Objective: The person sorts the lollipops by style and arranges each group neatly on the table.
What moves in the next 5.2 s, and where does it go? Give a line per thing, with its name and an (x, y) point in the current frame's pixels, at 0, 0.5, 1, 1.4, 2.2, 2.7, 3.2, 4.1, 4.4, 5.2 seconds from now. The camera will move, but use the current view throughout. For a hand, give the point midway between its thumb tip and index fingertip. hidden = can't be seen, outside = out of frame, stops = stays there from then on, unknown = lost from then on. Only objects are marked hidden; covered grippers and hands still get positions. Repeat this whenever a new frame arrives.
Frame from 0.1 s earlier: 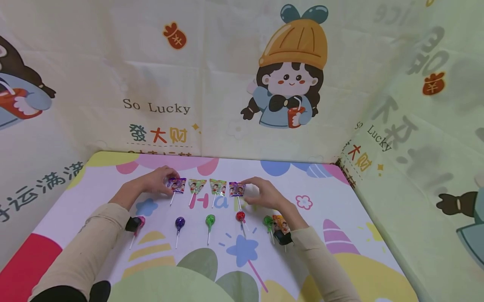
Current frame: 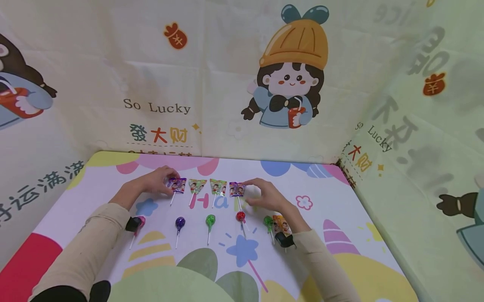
right hand: (244, 194) (250, 200) (256, 205) (261, 207) (270, 218) (276, 221) (283, 226) stops

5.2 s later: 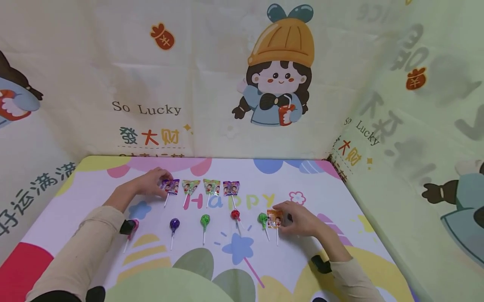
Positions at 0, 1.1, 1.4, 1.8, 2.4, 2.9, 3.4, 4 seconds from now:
orange flat-wrapped lollipop: (275, 220) (274, 217) (274, 216) (274, 210) (270, 199) (265, 195) (260, 191) (254, 190)
right hand: (278, 221) (277, 219) (277, 218) (278, 211) (273, 201) (267, 196) (261, 192) (255, 190)

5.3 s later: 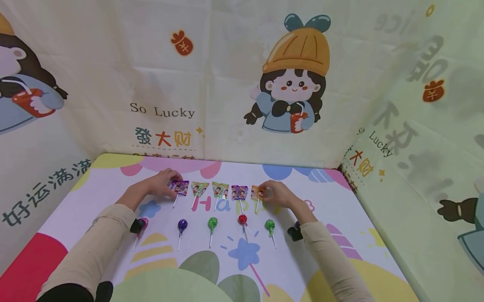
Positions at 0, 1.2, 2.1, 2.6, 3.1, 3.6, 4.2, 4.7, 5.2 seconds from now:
left hand: (178, 190) (176, 190) (162, 193) (156, 201) (148, 212) (143, 219) (140, 223) (143, 225) (144, 225)
right hand: (260, 196) (265, 199) (256, 207) (245, 209) (231, 209) (212, 214) (189, 223) (181, 228) (178, 226)

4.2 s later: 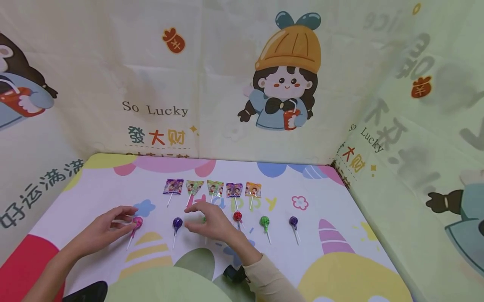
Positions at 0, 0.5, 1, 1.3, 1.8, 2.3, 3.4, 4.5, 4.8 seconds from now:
pink round lollipop: (137, 223) (138, 222) (138, 221) (138, 221) (140, 221) (155, 217) (165, 215) stops
left hand: (133, 222) (137, 224) (138, 224) (138, 224) (140, 225) (155, 220) (165, 217) stops
right hand: (183, 221) (175, 226) stops

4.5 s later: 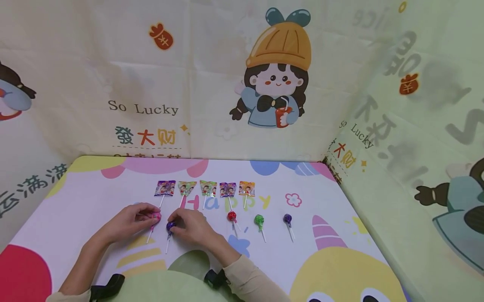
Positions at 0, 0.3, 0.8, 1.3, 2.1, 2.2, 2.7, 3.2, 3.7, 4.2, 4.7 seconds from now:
right hand: (167, 228) (167, 227) (167, 221) (165, 217) (168, 218) (169, 217) (180, 217) (191, 219) (196, 223) stops

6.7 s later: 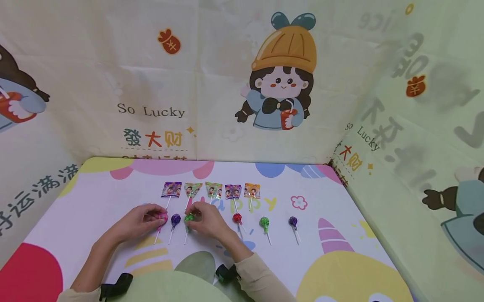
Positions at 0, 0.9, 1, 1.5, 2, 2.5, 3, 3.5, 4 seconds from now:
right hand: (184, 222) (204, 216) (207, 216) (224, 215) (235, 214) (236, 217) (234, 219) stops

